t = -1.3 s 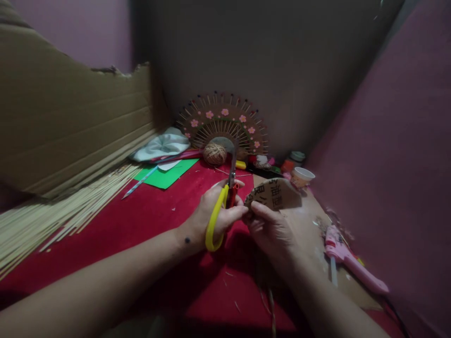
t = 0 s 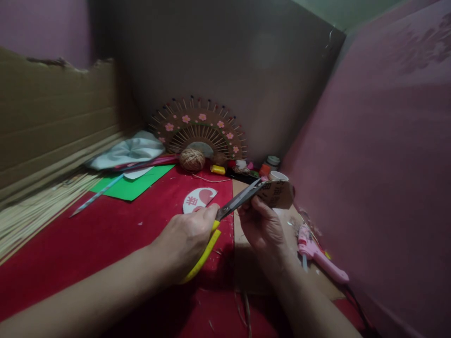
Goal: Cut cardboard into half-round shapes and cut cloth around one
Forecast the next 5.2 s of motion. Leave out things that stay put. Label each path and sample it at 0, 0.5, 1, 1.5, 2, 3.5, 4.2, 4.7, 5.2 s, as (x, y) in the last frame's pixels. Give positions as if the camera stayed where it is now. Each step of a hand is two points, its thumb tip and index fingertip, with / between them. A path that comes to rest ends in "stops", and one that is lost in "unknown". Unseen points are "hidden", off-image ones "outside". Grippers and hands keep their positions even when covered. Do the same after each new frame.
scissors with yellow and red handles: (218, 217) (219, 221) (216, 216) (216, 219) (203, 205) (209, 208) (209, 212) stops
cardboard half-round with black characters: (276, 194) (275, 195) (274, 195) (273, 195) (268, 207) (239, 213) stops
left hand: (212, 227)/(217, 219) (211, 232)/(213, 227) (211, 224)/(217, 208) (205, 230)/(212, 222) (222, 206)/(220, 211) (205, 216)/(216, 200) (204, 219)/(212, 199) unknown
right hand: (252, 200)/(262, 191) (252, 200)/(261, 192) (253, 196)/(260, 189) (251, 198)/(256, 193) (242, 207)/(241, 199) (244, 201)/(243, 191) (255, 191)/(251, 201) (253, 189)/(248, 200) (249, 192)/(249, 206)

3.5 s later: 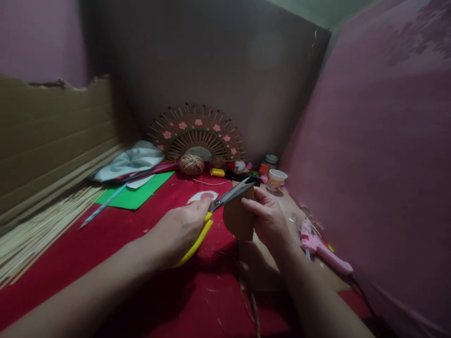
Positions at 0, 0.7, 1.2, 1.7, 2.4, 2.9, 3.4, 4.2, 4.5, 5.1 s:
scissors with yellow and red handles: (211, 210) (211, 214) (210, 214) (209, 214) (201, 200) (205, 207) (207, 205) (192, 201) (196, 202) (199, 205)
cardboard half-round with black characters: (240, 213) (242, 216) (242, 214) (242, 216) (242, 216) (235, 224) (236, 220) (240, 215) (242, 216) (230, 222)
right hand: (243, 201)/(242, 191) (253, 191)/(250, 201) (251, 189)/(247, 200) (248, 192)/(248, 206) (247, 190)/(247, 201) (245, 196)/(243, 200) (243, 200)/(238, 200) (238, 202)/(230, 203) (236, 204)/(227, 202) (228, 208)/(221, 210)

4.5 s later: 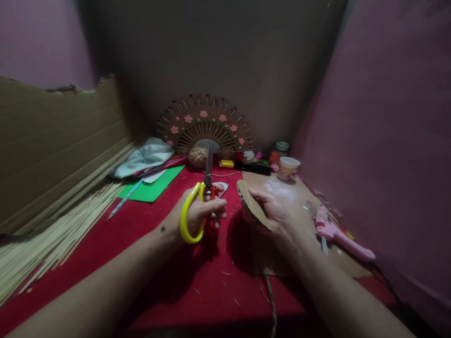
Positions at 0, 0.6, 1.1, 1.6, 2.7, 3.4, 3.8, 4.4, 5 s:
scissors with yellow and red handles: (206, 192) (209, 195) (202, 192) (221, 202) (220, 204) (219, 202) (219, 204) (218, 204) (215, 198)
cardboard half-round with black characters: (252, 204) (241, 211) (238, 211) (273, 174) (268, 178) (265, 178) (262, 180) (262, 180) (259, 183)
left hand: (230, 199)/(225, 190) (233, 202)/(227, 195) (229, 199)/(225, 189) (222, 215)/(225, 203) (220, 210)/(219, 206) (220, 212)/(223, 191) (217, 213)/(220, 206) (213, 214)/(217, 204) (219, 208)/(223, 187)
right hand: (246, 193)/(237, 191) (238, 197)/(231, 199) (236, 204)/(229, 199) (273, 172)/(272, 167) (267, 176)/(268, 173) (264, 176)/(264, 169) (262, 178)/(261, 171) (262, 179)/(260, 171) (259, 182)/(257, 173)

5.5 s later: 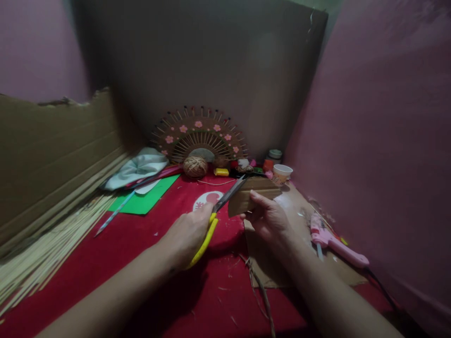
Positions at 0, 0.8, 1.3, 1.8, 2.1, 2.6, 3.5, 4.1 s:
scissors with yellow and red handles: (214, 212) (211, 209) (214, 213) (207, 204) (215, 210) (217, 210) (166, 198) (165, 209)
cardboard half-round with black characters: (252, 193) (254, 194) (252, 195) (257, 190) (265, 183) (265, 185) (256, 192) (263, 188)
left hand: (214, 220)/(217, 200) (213, 217)/(219, 198) (212, 225)/(216, 201) (210, 216)/(212, 205) (216, 224)/(218, 202) (216, 224)/(218, 204) (174, 202)/(163, 208) (259, 294)/(258, 259)
right hand: (251, 193)/(249, 187) (252, 194)/(250, 188) (249, 196)/(248, 187) (257, 189)/(259, 182) (266, 182)/(269, 180) (263, 183)/(265, 181) (255, 189)/(255, 185) (260, 188)/(262, 186)

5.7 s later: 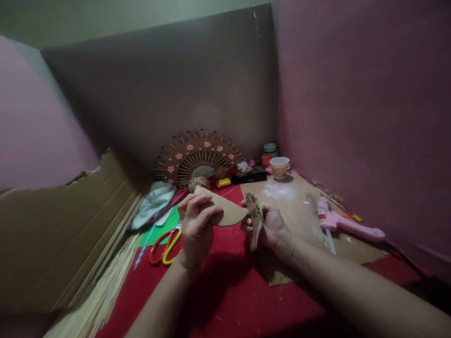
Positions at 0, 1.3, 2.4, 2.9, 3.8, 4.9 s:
cardboard half-round with black characters: (254, 218) (254, 218) (237, 229) (227, 230) (232, 231) (230, 226)
cardboard half-round with red and white print: (221, 208) (225, 207) (229, 223) (230, 236) (229, 231) (228, 221)
left hand: (217, 211)/(223, 211) (220, 216)/(220, 210) (232, 216)/(235, 212) (227, 216)/(230, 204) (228, 216)/(232, 202) (233, 233)/(227, 229)
right hand: (256, 209)/(245, 203) (251, 206)/(240, 204) (234, 216)/(234, 211) (233, 222)/(232, 209) (236, 217)/(234, 205) (236, 236)/(239, 224)

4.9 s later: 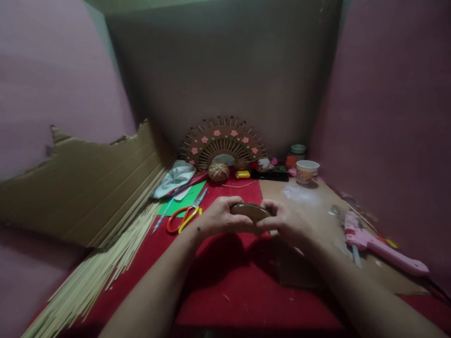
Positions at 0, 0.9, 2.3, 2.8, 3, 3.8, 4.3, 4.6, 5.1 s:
cardboard half-round with red and white print: (250, 208) (255, 224) (250, 222) (249, 222) (250, 223) (249, 223) (247, 216) (247, 215) (252, 221)
left hand: (253, 221)/(247, 216) (249, 238)/(250, 214) (238, 208)/(238, 216) (240, 209)/(238, 217) (245, 210)/(242, 217) (246, 213)/(248, 212) (241, 223)/(247, 215) (243, 222)/(247, 216) (246, 210)/(249, 208)
right hand: (257, 225)/(260, 214) (255, 223)/(243, 217) (256, 221)/(246, 220) (256, 221)/(245, 217) (255, 223)/(243, 216) (253, 223)/(243, 213) (254, 224)/(248, 193) (253, 223)/(248, 194) (256, 221)/(244, 209)

